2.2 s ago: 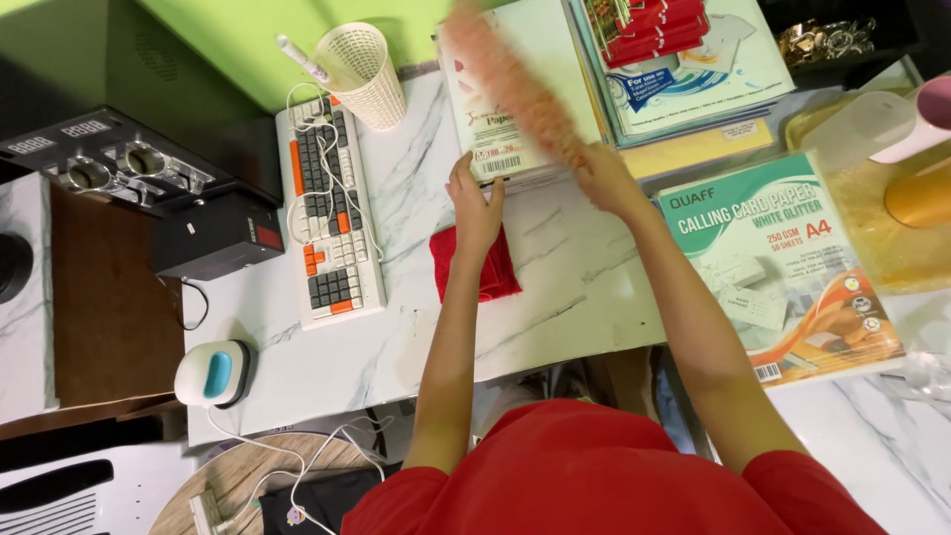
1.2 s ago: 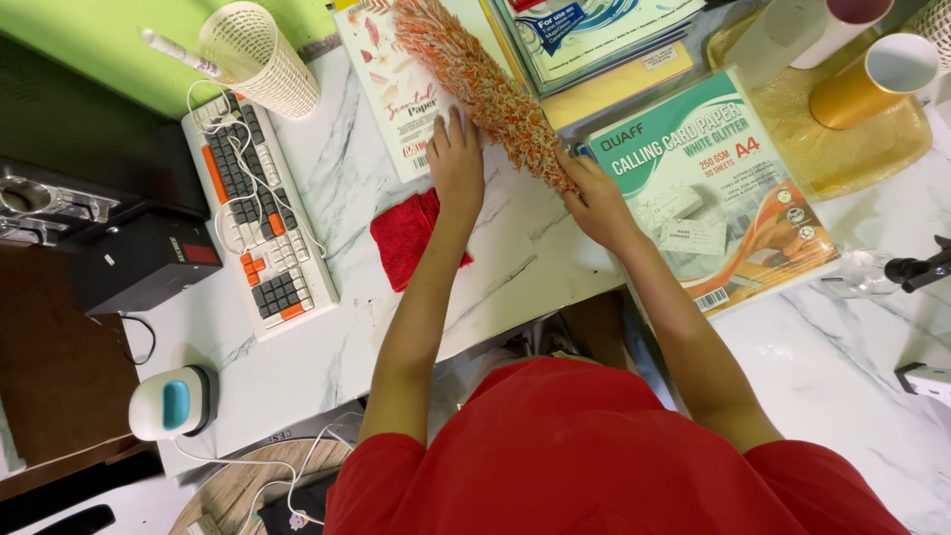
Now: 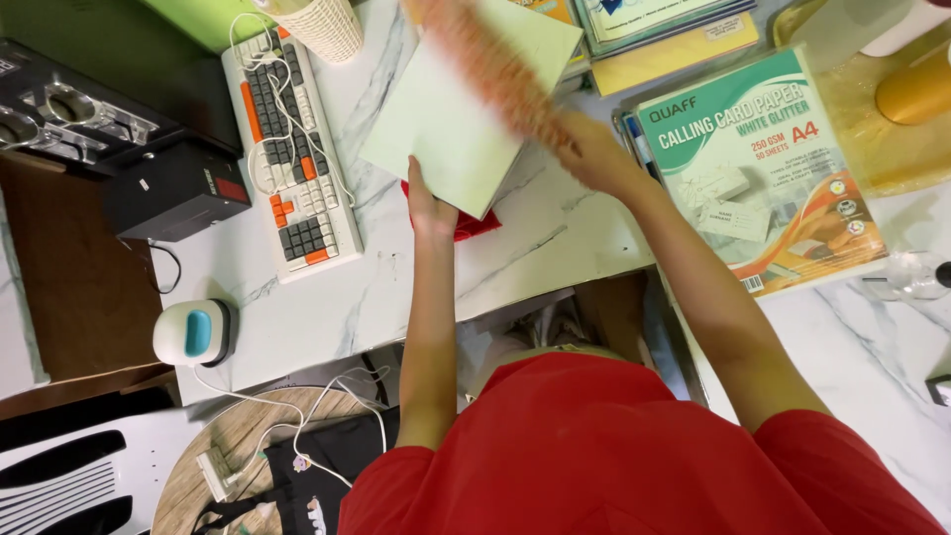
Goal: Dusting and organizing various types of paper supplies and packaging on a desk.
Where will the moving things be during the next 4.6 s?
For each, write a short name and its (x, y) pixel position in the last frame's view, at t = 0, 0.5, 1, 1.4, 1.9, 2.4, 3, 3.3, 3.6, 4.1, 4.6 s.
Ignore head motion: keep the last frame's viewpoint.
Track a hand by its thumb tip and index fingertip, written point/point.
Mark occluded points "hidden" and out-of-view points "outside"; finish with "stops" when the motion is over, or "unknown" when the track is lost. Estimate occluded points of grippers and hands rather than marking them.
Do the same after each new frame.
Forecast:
orange and white fluffy duster: (490, 71) (534, 16) outside outside outside outside outside outside outside outside (543, 15)
pale green scented paper pack: (468, 101) (440, 103) (402, 58) (648, 50) (835, 164) (792, 153) (798, 143) (787, 160) stops
left hand: (410, 158)/(430, 140) (407, 152)/(407, 139) (428, 144)/(434, 130) (632, 153)/(634, 101) (786, 285)/(843, 207) (730, 269)/(783, 217) (723, 255)/(758, 207) (621, 162)/(624, 148) (502, 116)/(482, 84) (485, 118)/(455, 78) (520, 104)/(503, 62)
right hand: (563, 143)/(553, 120) (584, 100)/(578, 68) (515, 113)/(523, 53) (597, 175)/(629, 106) (861, 229)/(831, 203) (845, 227)/(914, 217) (749, 197)/(795, 170) (627, 131)/(646, 90) (542, 83)/(550, 30) (575, 69)/(579, 36) (595, 111)/(593, 74)

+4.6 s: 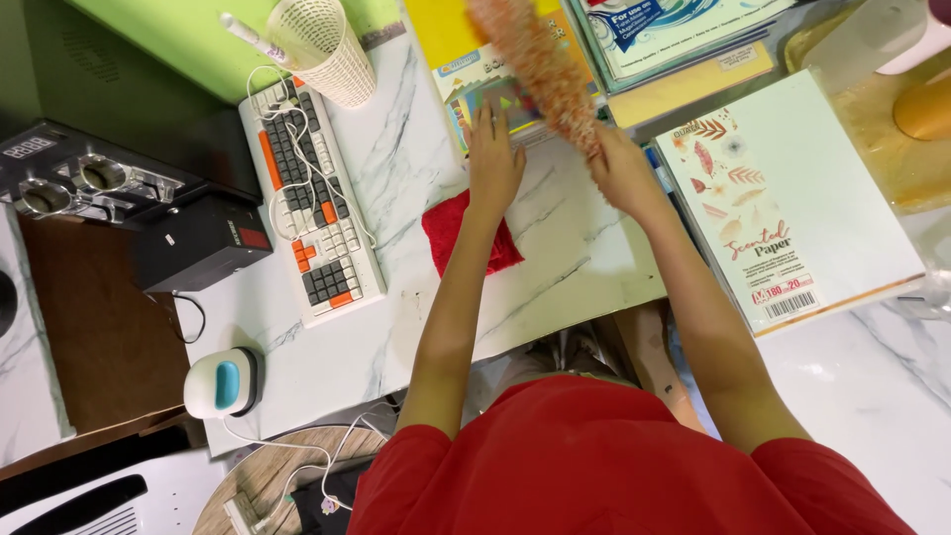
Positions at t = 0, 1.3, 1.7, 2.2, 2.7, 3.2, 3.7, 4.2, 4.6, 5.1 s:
orange and white fluffy duster: (538, 62) (611, 88) (631, 86) (638, 74) (454, 174) (446, 175) (551, 48) (524, 43) stops
yellow mirror board paper pack: (487, 56) (511, 71) (509, 76) (365, 99) (475, 113) (478, 118) (432, 94) (658, 106) (820, 168) (818, 192)
left hand: (518, 149)/(500, 110) (535, 162)/(489, 108) (531, 170)/(479, 120) (402, 159)/(421, 147) (448, 193)/(453, 180) (432, 195)/(439, 184) (452, 174)/(451, 169) (623, 213)/(651, 191) (727, 282)/(761, 273) (736, 295)/(751, 290)
right hand: (592, 157)/(588, 122) (658, 194)/(660, 152) (673, 194)/(677, 149) (676, 180)/(685, 127) (578, 228)/(555, 206) (561, 211)/(528, 192) (573, 109)/(577, 73) (640, 214)/(649, 184) (846, 262)/(845, 231) (860, 265)/(855, 244)

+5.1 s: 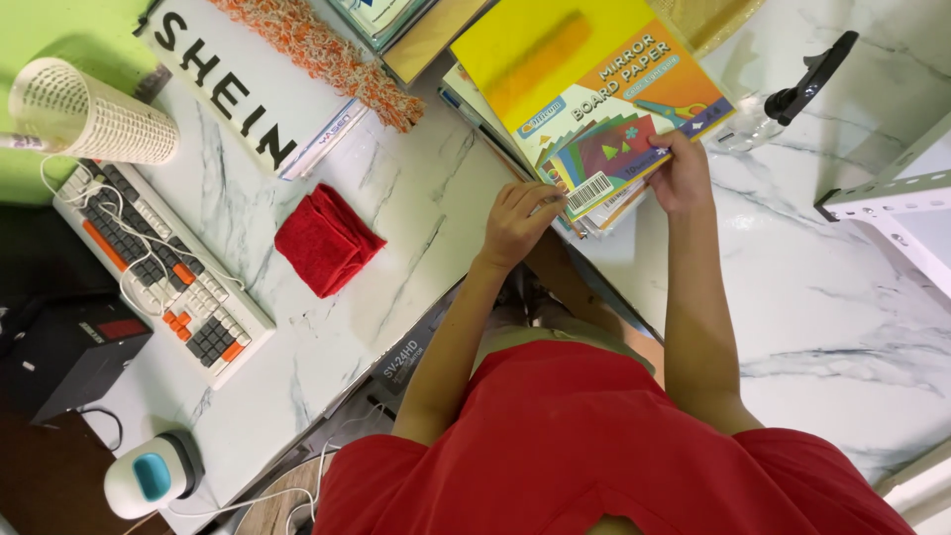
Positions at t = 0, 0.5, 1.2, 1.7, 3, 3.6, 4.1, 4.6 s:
orange and white fluffy duster: (315, 48) (315, 48) (315, 48) (315, 48) (361, 38) (351, 49) (350, 44) (384, 14)
yellow mirror board paper pack: (591, 86) (585, 89) (581, 94) (579, 87) (603, 107) stops
white SHEIN zip bag: (253, 71) (253, 71) (253, 71) (253, 71) (253, 71) (253, 71) (253, 71) (232, 80)
left hand: (555, 211)/(562, 202) (561, 203)/(566, 194) (568, 212)/(577, 198) (561, 203)/(560, 193) (300, 154)/(245, 142) (353, 142)/(307, 107) (342, 144)/(318, 107) (266, 141)/(242, 116)
right hand: (661, 136)/(653, 117) (671, 126)/(697, 102) (676, 134)/(729, 99) (624, 135)/(638, 103) (396, 106)/(381, 78) (423, 127)/(401, 88) (421, 126)/(392, 77) (431, 101)/(404, 42)

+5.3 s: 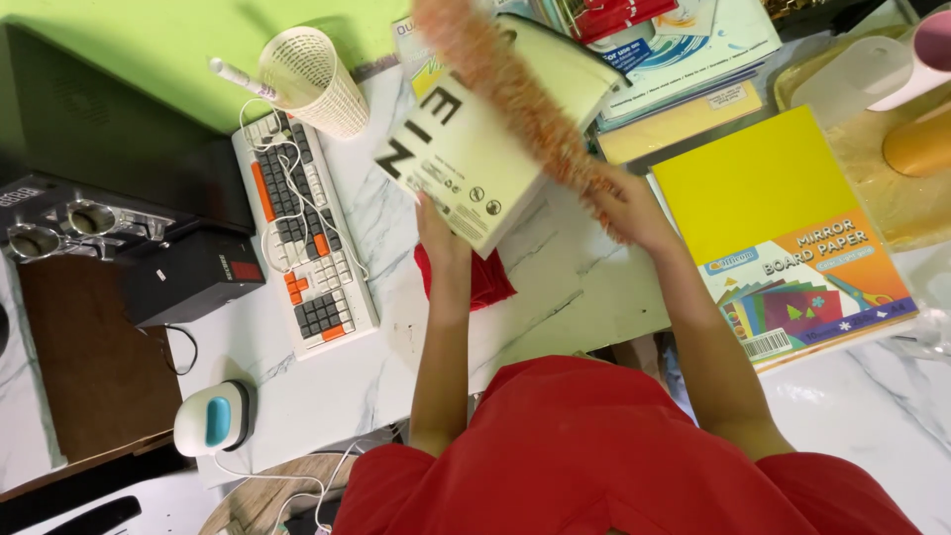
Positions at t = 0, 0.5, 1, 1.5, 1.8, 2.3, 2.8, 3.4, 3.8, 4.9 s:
orange and white fluffy duster: (505, 89) (490, 159) (529, 62) (650, 106) (650, 106) (650, 106) (650, 106) (650, 106) (650, 106) (476, 121)
white SHEIN zip bag: (502, 131) (502, 154) (413, 180) (495, 159) (717, 191) (876, 237) (826, 220) (816, 206) (818, 219) (818, 219)
left hand: (423, 194)/(428, 177) (440, 205)/(442, 195) (389, 238)/(386, 219) (478, 248)/(481, 239) (675, 295)/(670, 265) (879, 332)/(948, 293) (780, 284)/(795, 235) (762, 278)/(783, 225) (664, 225)/(675, 200) (487, 167)/(451, 133)
right hand: (595, 195)/(581, 164) (593, 222)/(573, 199) (557, 161)/(567, 110) (521, 326)/(518, 210) (620, 344)/(736, 207) (902, 329)/(890, 264) (909, 277)/(895, 268) (824, 261)/(826, 290) (681, 224)/(694, 206) (556, 187)/(540, 174)

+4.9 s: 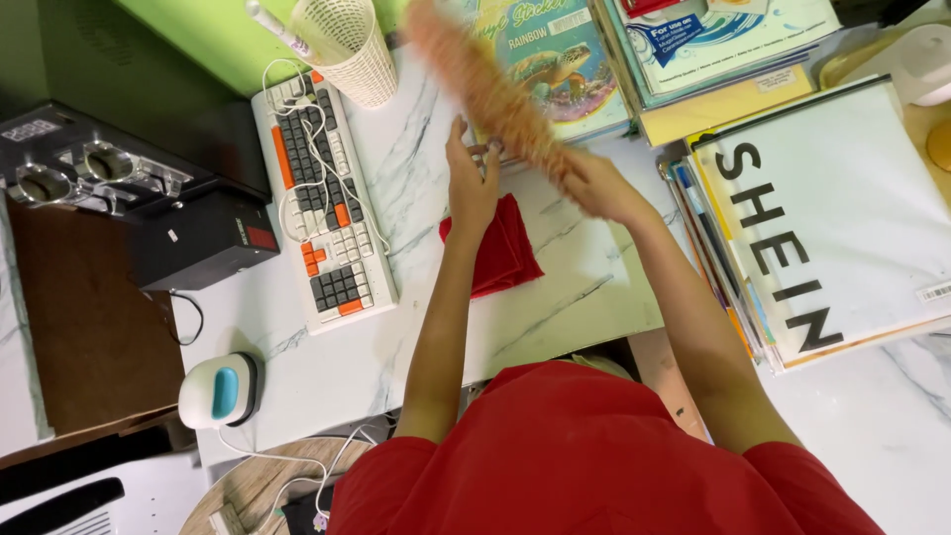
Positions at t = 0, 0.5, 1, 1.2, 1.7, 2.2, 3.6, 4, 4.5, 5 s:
orange and white fluffy duster: (490, 98) (532, 97) (614, 70) (659, 68) (453, 184) (490, 151) (617, 38) stops
rainbow vinyl sticker pack with turtle picture: (538, 59) (538, 59) (517, 60) (523, 50) (434, 70) (492, 124) (499, 122) (490, 110) (518, 73) (703, 118)
left hand: (497, 151)/(462, 114) (541, 156)/(530, 122) (541, 167)/(544, 123) (531, 144)/(532, 108) (430, 183)/(434, 174) (449, 192)/(462, 183) (462, 204)/(458, 185) (436, 204)/(466, 178) (518, 150)/(540, 137) (623, 160)/(622, 138)
right hand: (566, 176)/(550, 162) (610, 193)/(595, 164) (659, 180)/(662, 143) (688, 174)/(692, 130) (605, 234)/(572, 213) (602, 203)/(581, 200) (475, 203)/(462, 167) (477, 193)/(461, 156) (545, 148)/(546, 110) (779, 192)/(777, 169)

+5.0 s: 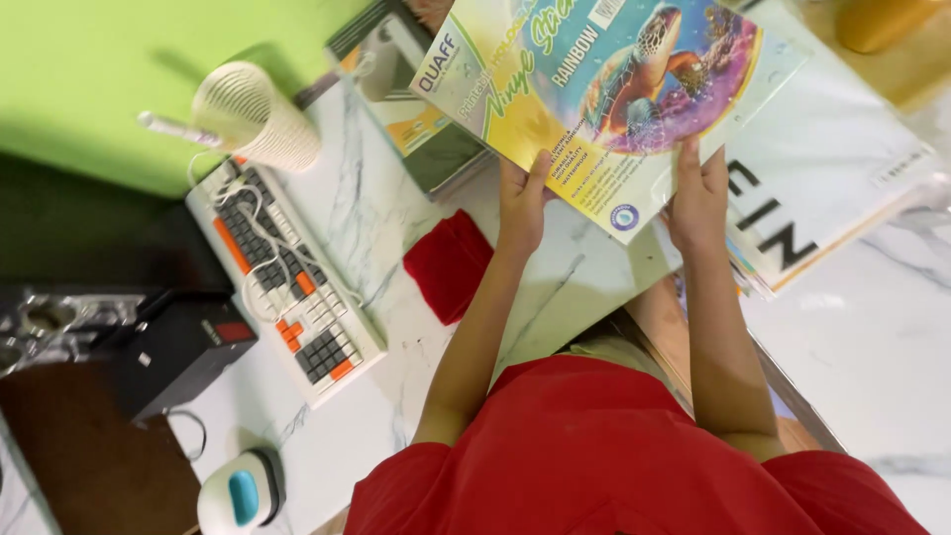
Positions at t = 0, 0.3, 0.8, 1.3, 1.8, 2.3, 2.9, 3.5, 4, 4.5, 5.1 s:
orange and white fluffy duster: (428, 12) (428, 12) (428, 12) (428, 12) (428, 12) (474, 82) (426, 139) (496, 87) (528, 79) (534, 84) (528, 76)
rainbow vinyl sticker pack with turtle picture: (612, 89) (752, 112) (803, 139) (800, 142) (781, 141) stops
left hand: (542, 156)/(537, 134) (686, 167)/(680, 149) (763, 188)/(766, 194) (752, 183)/(729, 212) (561, 157)/(568, 155) (462, 181)/(428, 156) (432, 169)/(396, 155) (503, 163)/(466, 117) (505, 159)/(472, 116) (501, 162)/(467, 119) (469, 155)/(468, 121)
right hand: (696, 141)/(688, 119) (838, 186)/(817, 183) (909, 203)/outside (882, 210)/outside (587, 165)/(599, 117) (507, 149)/(505, 110) (526, 196)/(504, 166) (577, 164)/(565, 122) (600, 159)/(589, 119) stops

